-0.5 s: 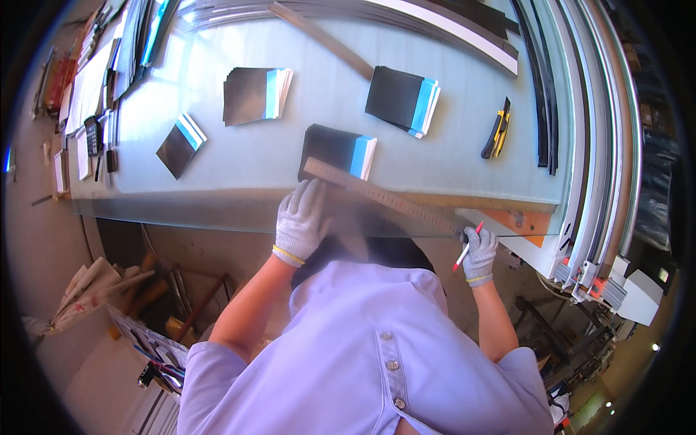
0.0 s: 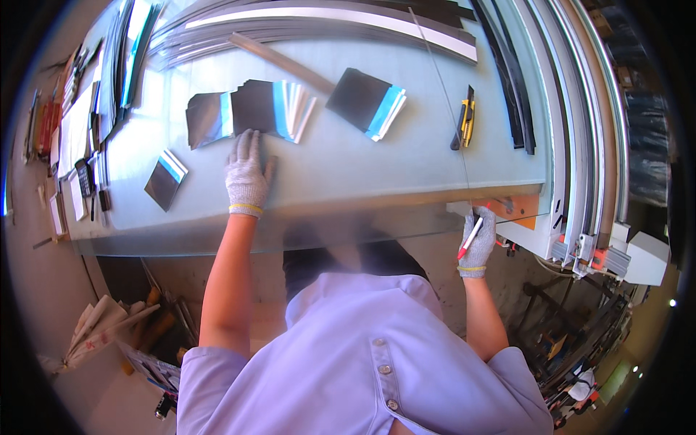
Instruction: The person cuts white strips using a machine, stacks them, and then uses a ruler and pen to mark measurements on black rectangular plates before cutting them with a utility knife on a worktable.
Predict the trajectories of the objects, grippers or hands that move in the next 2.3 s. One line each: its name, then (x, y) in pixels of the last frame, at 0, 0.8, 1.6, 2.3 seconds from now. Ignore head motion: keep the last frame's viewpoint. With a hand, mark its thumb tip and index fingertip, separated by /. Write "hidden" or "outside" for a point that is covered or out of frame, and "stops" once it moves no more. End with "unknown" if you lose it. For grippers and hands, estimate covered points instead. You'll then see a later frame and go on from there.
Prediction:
long steel ruler: (451, 114) (450, 121) (360, 159) (374, 190)
red and white pen: (470, 238) (466, 236) (451, 222) (459, 220)
stack of black plates with blue and white ends: (365, 103) (370, 110) (314, 184) (320, 186)
left hand: (271, 157)/(256, 131) (345, 117)/(332, 118) (284, 203)/(266, 190) (314, 238)/(311, 209)
right hand: (466, 219)/(475, 211) (461, 216)/(469, 208) (440, 220)/(444, 198) (453, 216)/(455, 198)

